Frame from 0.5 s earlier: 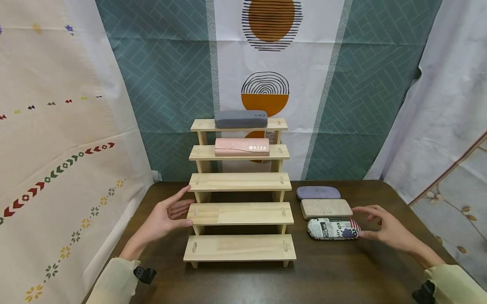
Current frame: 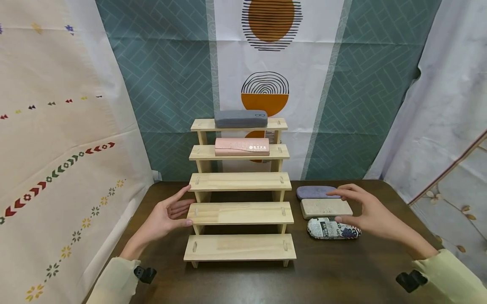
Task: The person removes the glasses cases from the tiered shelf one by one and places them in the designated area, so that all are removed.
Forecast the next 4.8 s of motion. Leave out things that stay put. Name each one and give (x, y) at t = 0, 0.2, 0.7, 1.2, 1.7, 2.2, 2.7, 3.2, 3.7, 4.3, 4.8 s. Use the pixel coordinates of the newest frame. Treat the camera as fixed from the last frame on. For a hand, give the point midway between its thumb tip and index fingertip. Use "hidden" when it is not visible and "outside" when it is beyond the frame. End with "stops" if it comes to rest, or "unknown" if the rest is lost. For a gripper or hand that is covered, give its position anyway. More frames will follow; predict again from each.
pink glasses case: (242, 147) (242, 147) (242, 147) (242, 147) (242, 146) (244, 148) (246, 148) (247, 149) (253, 150) (270, 158) (294, 173)
right hand: (329, 207) (314, 202) (284, 183) (263, 152) (254, 145) (256, 148) (254, 149) (257, 150) (263, 150) (282, 158) (306, 174)

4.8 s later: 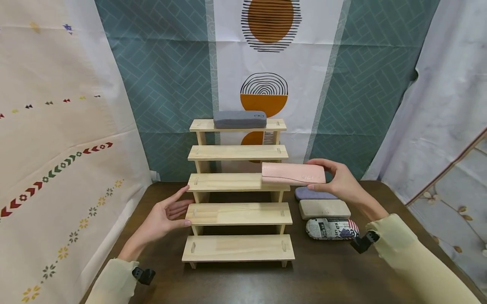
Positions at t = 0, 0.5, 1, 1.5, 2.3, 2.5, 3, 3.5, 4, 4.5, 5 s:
pink glasses case: (293, 174) (310, 191) (329, 213) (347, 236) (348, 252) stops
right hand: (305, 175) (322, 193) (341, 214) (358, 236) (359, 250) stops

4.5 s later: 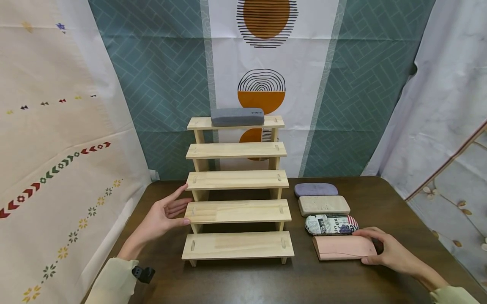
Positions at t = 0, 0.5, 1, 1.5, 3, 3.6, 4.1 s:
right hand: (355, 247) (355, 247) (355, 247) (355, 247) (344, 220) (303, 181) (273, 138)

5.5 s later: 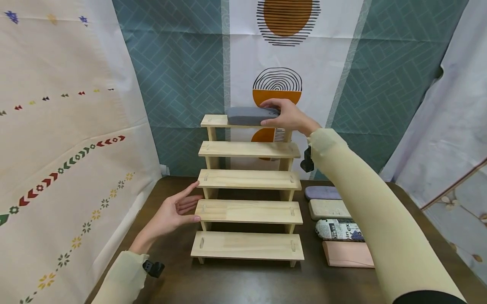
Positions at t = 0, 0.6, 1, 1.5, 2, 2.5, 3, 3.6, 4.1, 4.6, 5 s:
gray glasses case: (253, 117) (258, 118) (259, 118) (267, 122) (281, 134) (310, 160) (333, 185) (352, 203) (381, 216) (405, 226) (413, 227)
right hand: (258, 115) (266, 117) (267, 117) (276, 121) (290, 134) (317, 158) (341, 185) (361, 203) (389, 216) (414, 226) (422, 228)

